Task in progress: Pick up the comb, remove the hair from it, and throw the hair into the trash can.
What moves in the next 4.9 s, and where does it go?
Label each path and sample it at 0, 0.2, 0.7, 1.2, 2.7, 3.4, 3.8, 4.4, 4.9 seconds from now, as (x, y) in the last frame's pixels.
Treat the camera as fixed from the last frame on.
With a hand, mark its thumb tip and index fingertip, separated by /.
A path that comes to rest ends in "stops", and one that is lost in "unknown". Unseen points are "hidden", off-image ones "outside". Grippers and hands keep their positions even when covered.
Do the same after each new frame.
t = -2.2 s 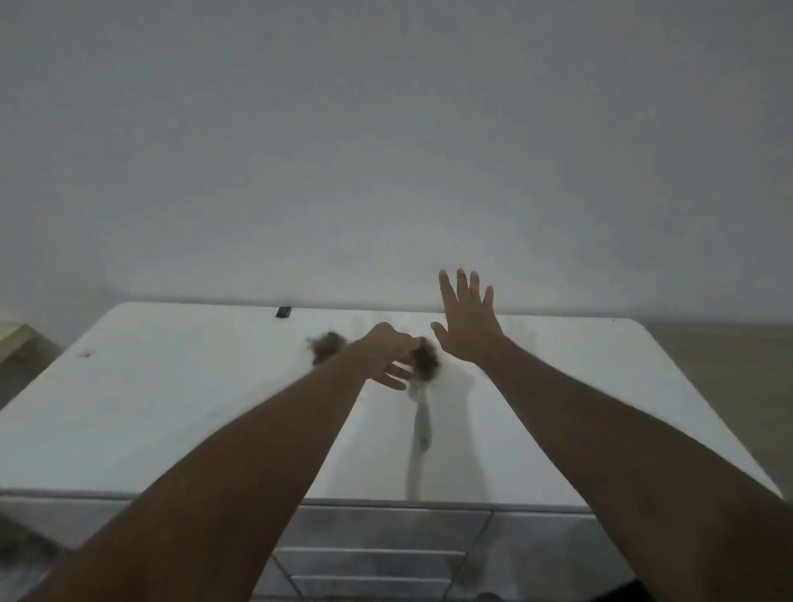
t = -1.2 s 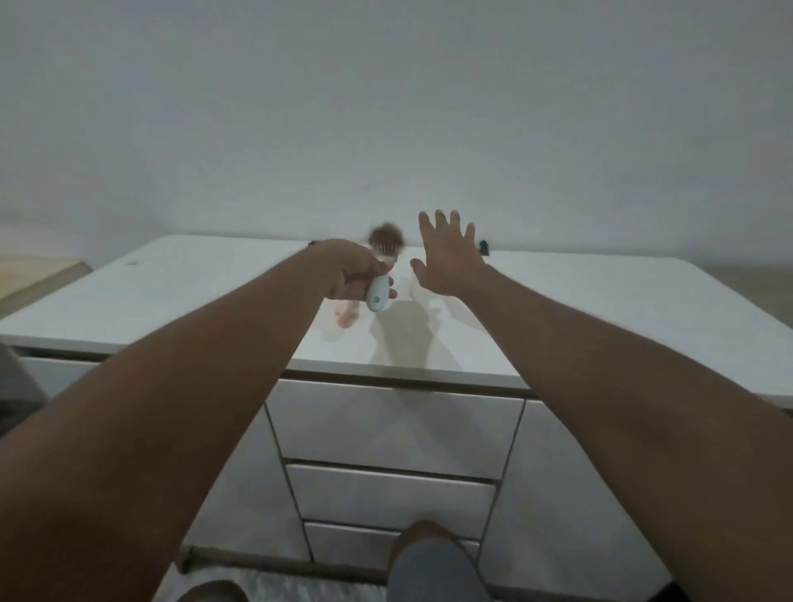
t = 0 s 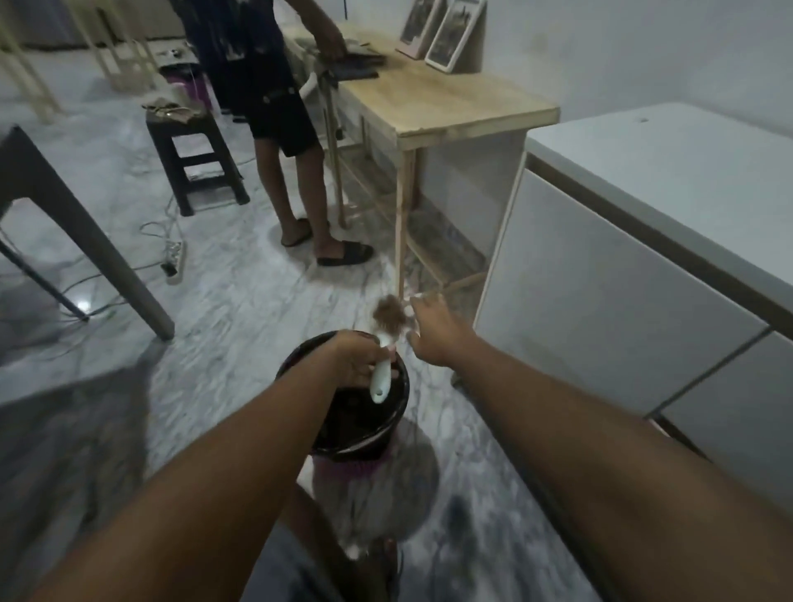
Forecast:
mint green hairbrush: (385, 351) (362, 377) (357, 391) (344, 396) (318, 400) (324, 397) (327, 395) (320, 393) (321, 393)
clump of brown hair: (389, 314) (366, 344) (360, 360) (344, 367) (310, 368) (322, 367) (329, 357) (315, 361) (318, 358)
left hand: (396, 353)/(389, 362) (370, 381)/(368, 389) (364, 395)/(366, 399) (350, 402)/(356, 405) (322, 405)/(327, 400) (326, 404)/(335, 399) (327, 402)/(337, 398) (320, 405)/(330, 395) (322, 405)/(332, 395)
right hand: (409, 333)/(415, 303) (384, 362)/(392, 347) (374, 373)/(368, 352) (363, 373)/(359, 377) (381, 325)/(372, 335) (335, 372)/(337, 366) (353, 339)/(351, 343) (362, 359)/(367, 335) (358, 337)/(355, 336)

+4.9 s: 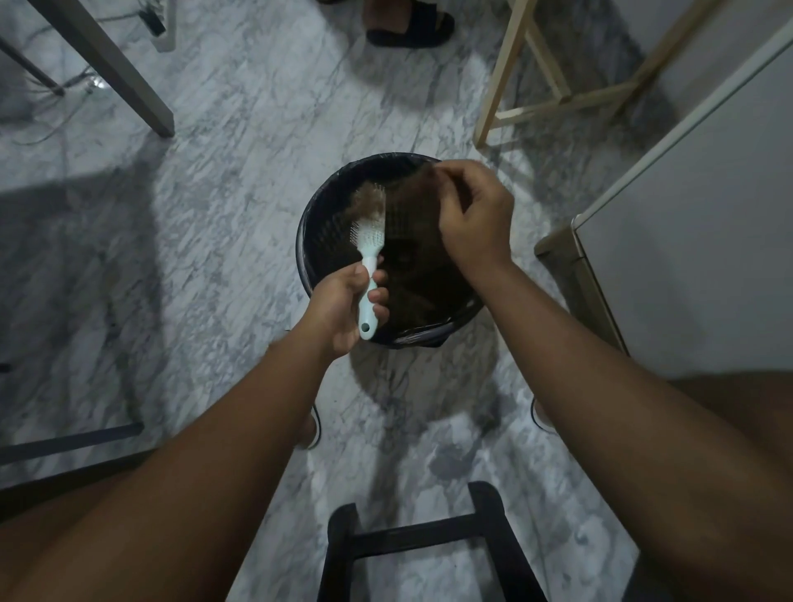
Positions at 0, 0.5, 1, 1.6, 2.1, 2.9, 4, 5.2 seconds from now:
mint green hairbrush: (369, 259) (350, 264) (368, 260) (342, 271) (377, 260) (379, 255) (364, 274) (384, 269)
clump of brown hair: (369, 201) (338, 211) (362, 203) (324, 223) (373, 196) (375, 193) (420, 181) hidden
left hand: (370, 278)/(386, 263) (356, 282)/(366, 267) (368, 277)/(383, 266) (348, 279)/(355, 269) (378, 273)/(393, 262) (383, 275)/(396, 259) (366, 287)/(378, 281) (386, 287)/(400, 269)
right hand: (447, 172)/(440, 168) (451, 243)/(458, 221) (409, 224)/(401, 226) (519, 114)/(500, 109) (407, 217)/(427, 182) (492, 180)/(485, 180) (454, 155)/(447, 184) (434, 237)/(442, 209)

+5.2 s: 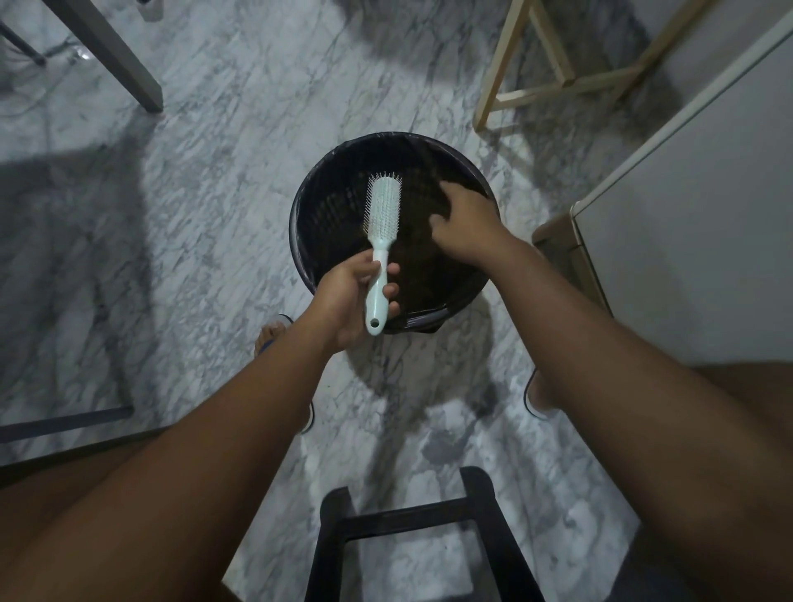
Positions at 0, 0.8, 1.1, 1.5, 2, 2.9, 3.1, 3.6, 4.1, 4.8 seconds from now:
right hand: (432, 220)/(441, 192) (433, 160)/(426, 171) (395, 199)/(416, 181) (423, 165)/(422, 185) (424, 185)/(416, 191) (440, 153)/(431, 165) (390, 213)/(405, 217) (403, 211)/(414, 215) (430, 159)/(435, 170) (453, 164)/(442, 160)

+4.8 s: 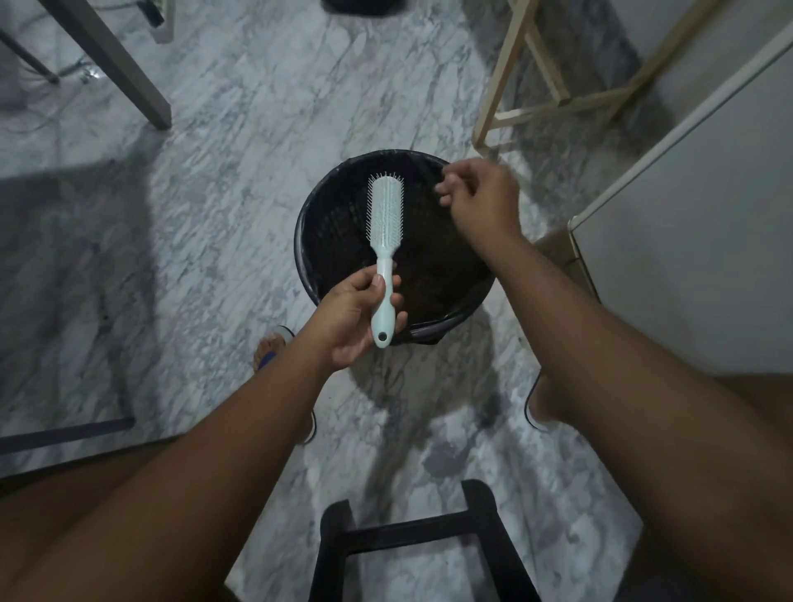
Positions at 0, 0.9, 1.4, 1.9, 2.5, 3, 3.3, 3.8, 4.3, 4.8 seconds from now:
mint green hairbrush: (385, 258) (390, 263) (414, 268) (398, 268) (398, 260) (405, 262) (403, 255) (398, 256) (391, 255) (412, 259)
left hand: (389, 279)/(403, 269) (395, 282)/(406, 274) (412, 299)/(425, 285) (396, 289)/(412, 281) (397, 280)/(414, 270) (405, 284)/(418, 272) (401, 275)/(414, 262) (391, 287)/(410, 274) (384, 285)/(404, 275) (404, 285)/(422, 276)
right hand: (454, 181)/(443, 177) (433, 206)/(428, 204) (414, 173)/(415, 194) (410, 260)/(416, 205) (409, 247)/(414, 229) (377, 247)/(421, 169) (383, 222)/(423, 183) (405, 192)/(413, 183) (418, 224)/(419, 182) (411, 177)/(420, 175)

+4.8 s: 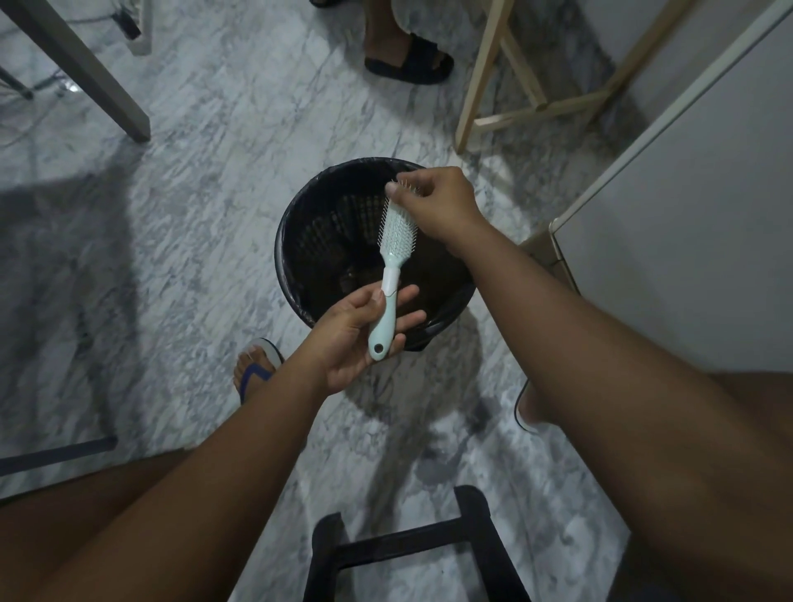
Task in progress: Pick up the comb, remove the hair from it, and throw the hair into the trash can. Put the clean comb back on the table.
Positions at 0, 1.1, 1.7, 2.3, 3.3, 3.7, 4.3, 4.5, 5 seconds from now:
mint green hairbrush: (393, 267) (390, 254) (368, 265) (375, 277) hidden hidden hidden hidden hidden
left hand: (385, 293)/(403, 284) (374, 287)/(399, 280) (366, 284)/(389, 283) (377, 294)/(387, 296) unknown
right hand: (388, 185)/(398, 184) (442, 185)/(414, 150) (396, 259)/(412, 222) (404, 278)/(417, 231) unknown

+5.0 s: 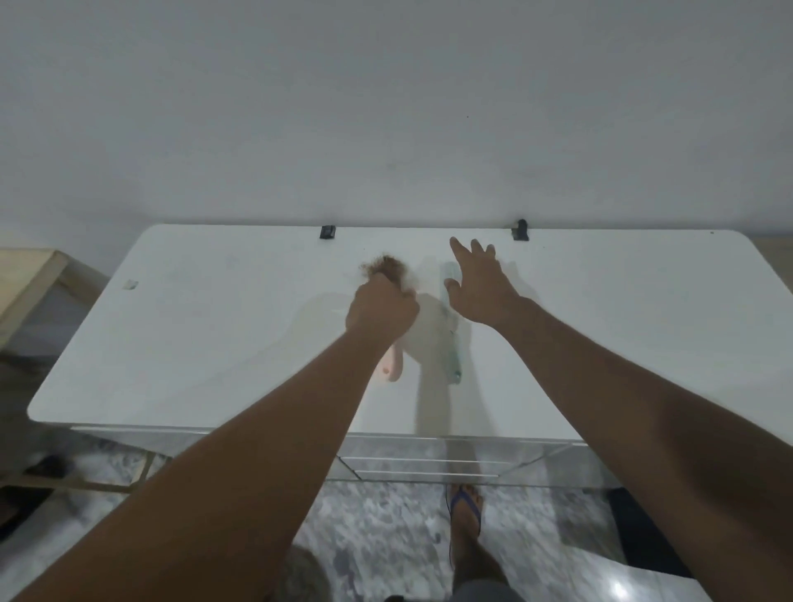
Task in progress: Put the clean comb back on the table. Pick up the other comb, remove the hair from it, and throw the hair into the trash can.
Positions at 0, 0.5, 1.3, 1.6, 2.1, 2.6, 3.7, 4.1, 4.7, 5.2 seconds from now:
pink hairbrush: (390, 323) (392, 318) (110, 413) outside outside outside outside outside outside outside
clump of brown hair: (388, 269) (387, 272) (81, 366) outside outside outside outside outside outside outside
left hand: (410, 292)/(395, 300) (395, 329)/(388, 328) (135, 410)/(131, 414) outside outside outside outside outside outside outside
right hand: (450, 279)/(459, 240) (422, 296)/(428, 259) (166, 377)/(154, 327) outside outside outside outside outside outside outside

